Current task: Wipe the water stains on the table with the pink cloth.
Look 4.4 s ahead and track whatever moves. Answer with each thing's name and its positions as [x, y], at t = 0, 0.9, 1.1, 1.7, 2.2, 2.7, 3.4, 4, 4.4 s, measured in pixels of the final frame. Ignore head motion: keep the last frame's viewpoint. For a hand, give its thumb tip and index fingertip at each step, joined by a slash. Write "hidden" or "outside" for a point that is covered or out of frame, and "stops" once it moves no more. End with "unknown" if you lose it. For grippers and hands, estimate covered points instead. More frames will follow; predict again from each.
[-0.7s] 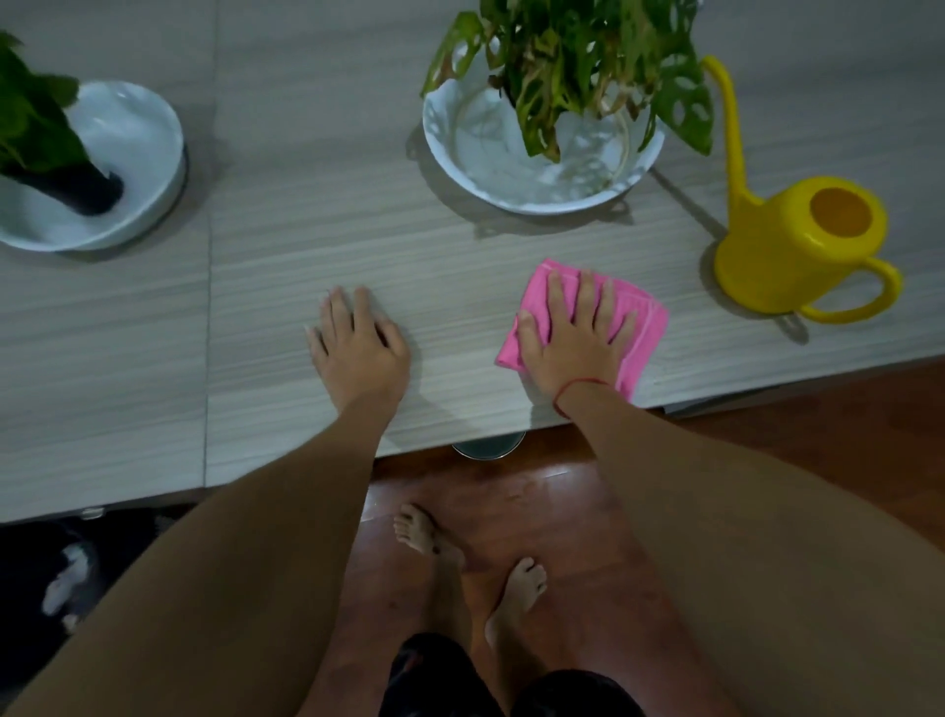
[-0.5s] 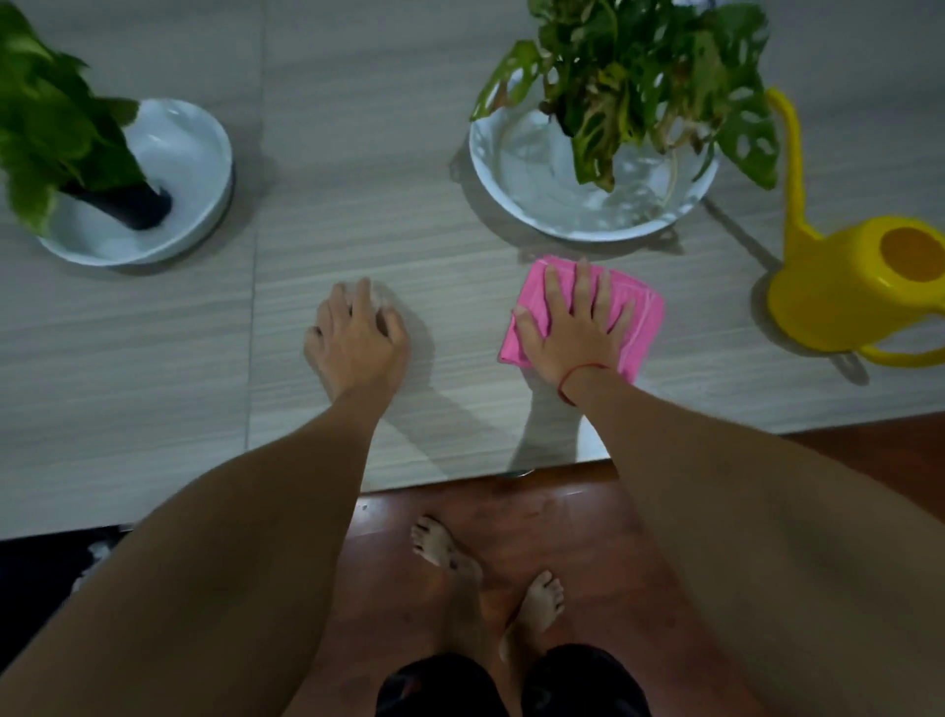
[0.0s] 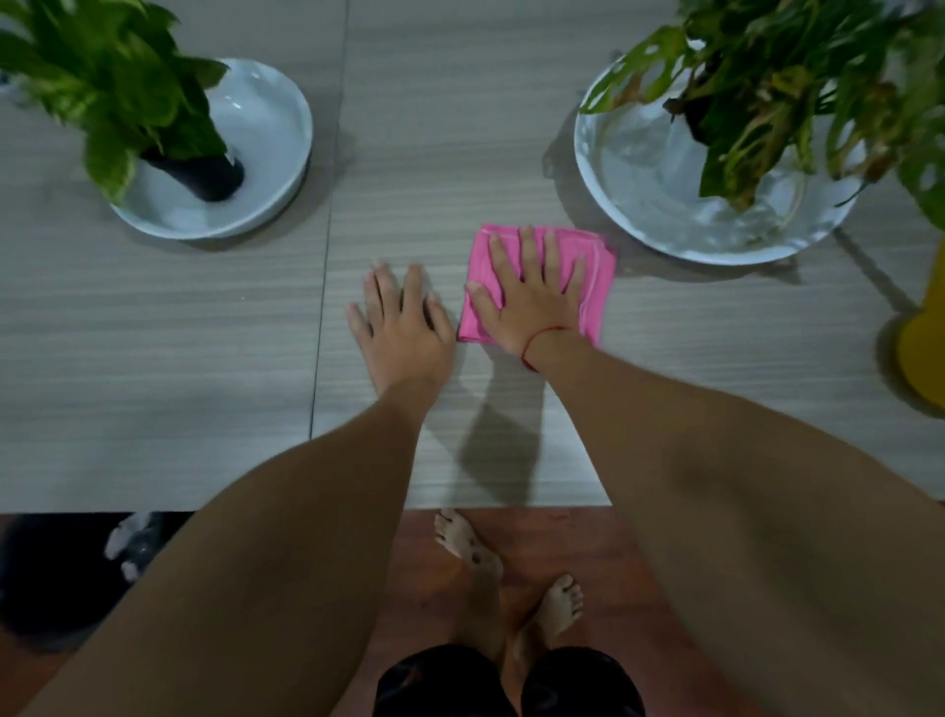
pink cloth: [537, 287] [430, 298] [458, 319] [465, 315] [447, 313] [418, 245] [388, 261] [353, 327] [299, 305]
left hand: [429, 301]/[413, 268] [321, 322]/[293, 290] [320, 323]/[292, 290] [319, 322]/[290, 289] [319, 321]/[294, 289] [225, 321]/[196, 294] [224, 322]/[192, 294] [217, 321]/[192, 295] [127, 383]/[90, 360]
right hand: [476, 282]/[496, 232] [374, 297]/[381, 256] [412, 322]/[410, 280] [420, 318]/[417, 277] [398, 312]/[400, 268] [372, 234]/[381, 197] [336, 257]/[343, 217] [304, 340]/[293, 300] [244, 303]/[244, 264]

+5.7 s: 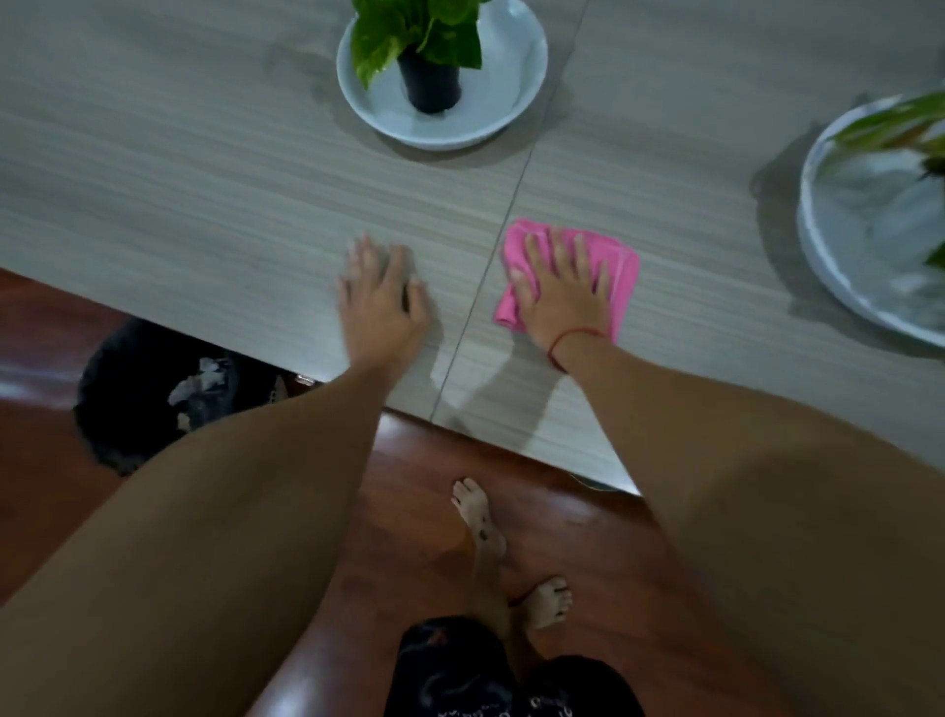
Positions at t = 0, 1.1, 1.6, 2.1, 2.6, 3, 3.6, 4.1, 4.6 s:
pink cloth: [567, 284] [762, 364] [711, 394] [911, 460] [837, 459] [897, 472] [815, 463] [524, 343] [424, 303]
left hand: [412, 284]/[398, 251] [522, 323]/[505, 285] [581, 333]/[567, 278] [681, 365]/[672, 313] [683, 366]/[673, 314] [685, 366]/[675, 313] [803, 444]/[763, 420] [508, 311]/[475, 300] [395, 259]/[348, 243]
right hand: [520, 269]/[534, 230] [714, 330]/[742, 294] [669, 376]/[682, 328] [875, 421]/[905, 387] [795, 426]/[822, 382] [856, 422]/[898, 395] [840, 479]/[884, 481] [569, 354]/[572, 349] [489, 274]/[505, 274]

